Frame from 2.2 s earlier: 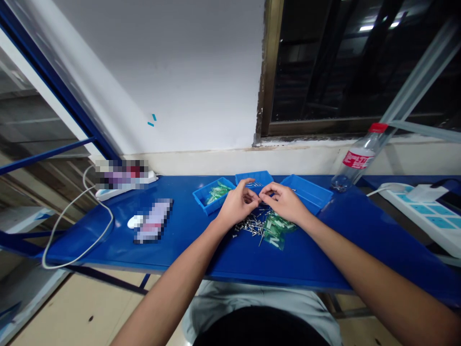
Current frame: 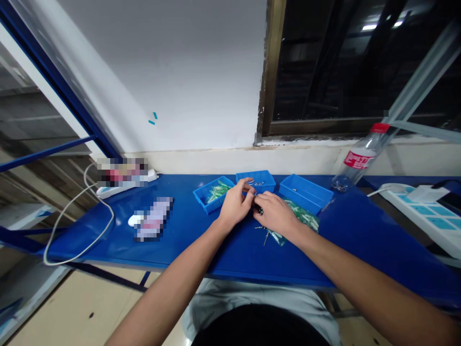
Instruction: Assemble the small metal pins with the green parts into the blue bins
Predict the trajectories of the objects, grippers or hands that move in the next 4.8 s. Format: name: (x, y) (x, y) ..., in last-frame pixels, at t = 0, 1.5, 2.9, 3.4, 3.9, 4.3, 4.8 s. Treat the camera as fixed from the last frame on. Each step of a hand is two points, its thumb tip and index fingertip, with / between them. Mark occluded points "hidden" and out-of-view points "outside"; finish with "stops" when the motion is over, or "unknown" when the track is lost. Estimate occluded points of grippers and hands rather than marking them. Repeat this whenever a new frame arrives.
left hand: (254, 191)/(255, 180) (257, 199)/(259, 195) (260, 194)/(260, 196) (261, 199)/(263, 194) (255, 201)/(257, 184) (261, 195)/(262, 196) (259, 199)/(257, 187)
right hand: (256, 209)/(254, 209) (262, 196)/(262, 194) (266, 196)/(261, 193) (264, 198)/(259, 196) (261, 199)/(259, 194) (265, 196)/(261, 194) (261, 194)/(260, 188)

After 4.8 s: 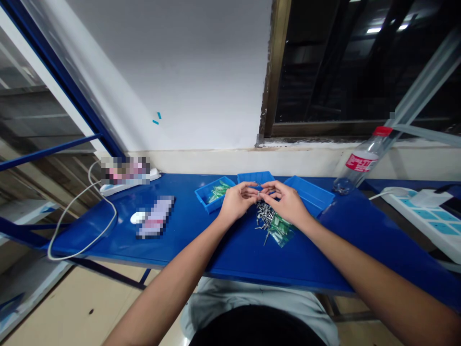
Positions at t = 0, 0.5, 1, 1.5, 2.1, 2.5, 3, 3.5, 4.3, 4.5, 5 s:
left hand: (260, 199)/(259, 187) (260, 198)/(257, 180) (261, 197)/(258, 180) (271, 217)/(272, 208) (256, 205)/(265, 204) (255, 206)/(263, 200) (255, 206)/(264, 203) (264, 200)/(267, 200) (261, 193)/(263, 191) (261, 193)/(263, 190) (265, 195)/(267, 196)
right hand: (263, 195)/(262, 189) (263, 197)/(263, 190) (271, 194)/(266, 187) (293, 187)/(296, 192) (270, 197)/(270, 201) (265, 207)/(261, 207) (268, 208)/(263, 208) (269, 199)/(263, 196) (266, 192)/(271, 184) (267, 193)/(272, 185) (269, 194)/(265, 192)

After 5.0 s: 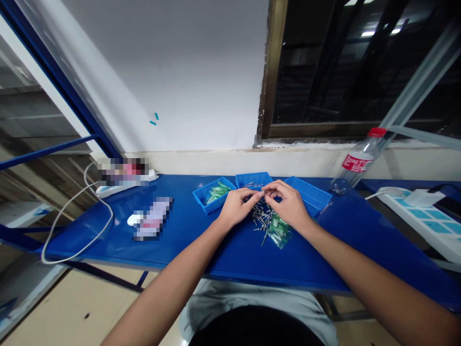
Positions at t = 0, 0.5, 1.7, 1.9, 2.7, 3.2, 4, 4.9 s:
small clear bag of green parts: hidden hidden hidden hidden (274, 216) (263, 192) (260, 195) (259, 190)
small metal pin: (263, 192) (259, 193) (271, 185) hidden hidden hidden hidden hidden
left hand: (262, 196)/(264, 197) (258, 197)/(260, 194) (266, 203)/(265, 197) (275, 228)/(278, 210) (271, 215)/(276, 217) (256, 189)/(255, 190) (259, 190)/(256, 184) (259, 192)/(258, 189)
right hand: (266, 195)/(263, 192) (262, 195)/(262, 192) (274, 189)/(268, 185) (285, 186)/(285, 186) (284, 185)/(286, 189) (263, 199)/(262, 191) (263, 202)/(257, 193) (268, 190)/(266, 188)

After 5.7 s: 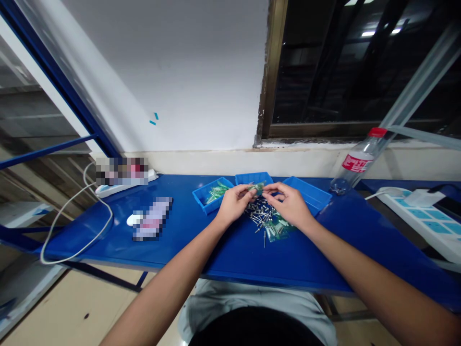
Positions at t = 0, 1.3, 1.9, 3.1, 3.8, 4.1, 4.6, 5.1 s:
small clear bag of green parts: (259, 189) (259, 190) (264, 191) (223, 189) (214, 193) (210, 195) stops
left hand: (259, 193)/(258, 189) (261, 196)/(262, 194) (257, 195)/(257, 193) (213, 186)/(219, 191) (223, 183)/(228, 180) (256, 200)/(262, 201) (256, 203)/(262, 195) (260, 198)/(260, 193)
right hand: (265, 196)/(263, 189) (270, 191)/(266, 189) (273, 191)/(271, 191) (270, 198)/(263, 200) (260, 211)/(257, 212) (264, 209)/(260, 210) (264, 199)/(265, 197) (264, 196)/(265, 193)

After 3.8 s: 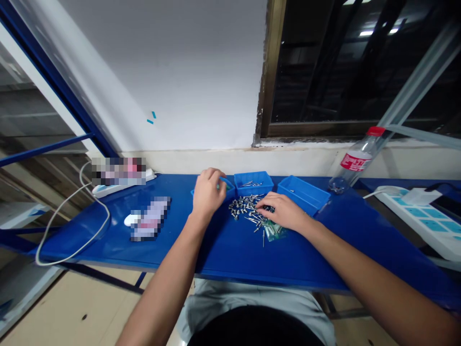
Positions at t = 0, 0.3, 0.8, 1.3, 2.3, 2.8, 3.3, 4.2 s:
left hand: (222, 183)/(227, 180) (254, 200)/(260, 201) (255, 202)/(261, 195) (258, 197)/(259, 192) (258, 201)/(260, 199) (255, 197)/(257, 193) stops
right hand: (258, 211)/(255, 211) (263, 209)/(259, 210) (263, 198)/(263, 197) (262, 196)/(264, 192) (261, 198)/(261, 196) (259, 207)/(256, 200) (260, 209)/(256, 210) (259, 212)/(257, 212)

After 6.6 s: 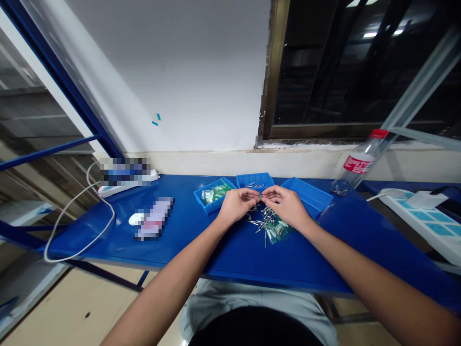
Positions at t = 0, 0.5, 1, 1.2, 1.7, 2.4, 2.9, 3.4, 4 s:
small metal pin: (261, 196) (261, 197) (261, 195) (261, 195) (270, 189) hidden hidden hidden hidden
left hand: (259, 201)/(260, 197) (261, 198)/(261, 199) (258, 201)/(258, 194) (259, 200)/(258, 192) (260, 199)/(260, 196) (258, 210)/(264, 208) (257, 203)/(262, 191) (260, 202)/(262, 191) (262, 202)/(261, 199)
right hand: (263, 199)/(263, 196) (264, 200)/(261, 199) (262, 200)/(262, 196) (263, 199)/(262, 194) (274, 192)/(270, 190) (285, 188)/(288, 190) (266, 200)/(263, 201) stops

